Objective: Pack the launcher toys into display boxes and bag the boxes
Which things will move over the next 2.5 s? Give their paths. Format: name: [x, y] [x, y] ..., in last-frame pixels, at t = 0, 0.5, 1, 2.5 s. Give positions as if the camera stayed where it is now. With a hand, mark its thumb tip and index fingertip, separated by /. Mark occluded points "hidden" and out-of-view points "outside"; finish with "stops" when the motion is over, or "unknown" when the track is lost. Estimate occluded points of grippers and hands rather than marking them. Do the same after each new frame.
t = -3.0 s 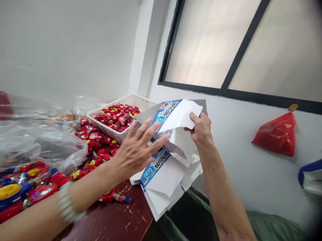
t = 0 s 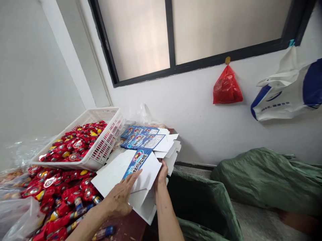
blue and white cardboard display box: [133, 171] [122, 174] [115, 173] [122, 170]
stack of flat printed box blanks: [146, 139] [141, 135] [140, 135] [141, 137]
left hand: [126, 204]/[140, 172] [148, 154]/[139, 146] [141, 149]/[137, 148] [123, 192]/[134, 181]
right hand: [164, 157]/[154, 155] [150, 154]/[142, 147] [132, 161]/[137, 148] [145, 169]/[145, 167]

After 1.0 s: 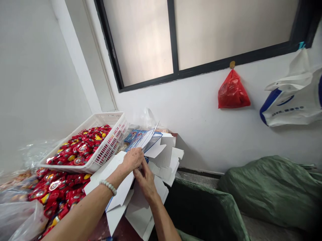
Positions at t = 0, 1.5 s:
blue and white cardboard display box: [117, 179] [124, 176]
left hand: [144, 155]/[140, 154] [124, 200]/[135, 189]
right hand: [134, 169]/[139, 154] [147, 176]/[147, 174]

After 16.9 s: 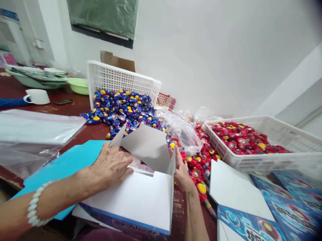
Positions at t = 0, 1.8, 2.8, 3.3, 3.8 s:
blue and white cardboard display box: [133, 184] [137, 185] [143, 190] [143, 190] [146, 200]
left hand: [131, 166]/[125, 166] [119, 145]/[116, 150] [113, 168]/[133, 151] [108, 179]/[135, 173] [103, 208]/[105, 215]
right hand: [171, 168]/[175, 145] [159, 173]/[171, 156] [165, 179]/[176, 161] [168, 178]/[179, 161] [168, 184]/[165, 177]

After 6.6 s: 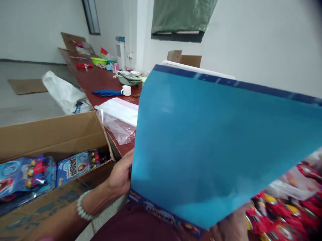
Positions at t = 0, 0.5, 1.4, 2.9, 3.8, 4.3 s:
blue and white cardboard display box: [206, 147] [186, 154] [182, 167] [180, 158] [171, 162] [172, 160]
left hand: [141, 148]/[148, 154] [156, 147]/[159, 139] [169, 152]/[168, 144] [161, 150]/[159, 143] [169, 179]/[171, 161] [173, 177]/[178, 164]
right hand: [204, 187]/[202, 172] [211, 179]/[203, 172] [200, 147]/[203, 134] [209, 142]/[207, 134] [178, 157]/[175, 155] [257, 205]/[259, 196]

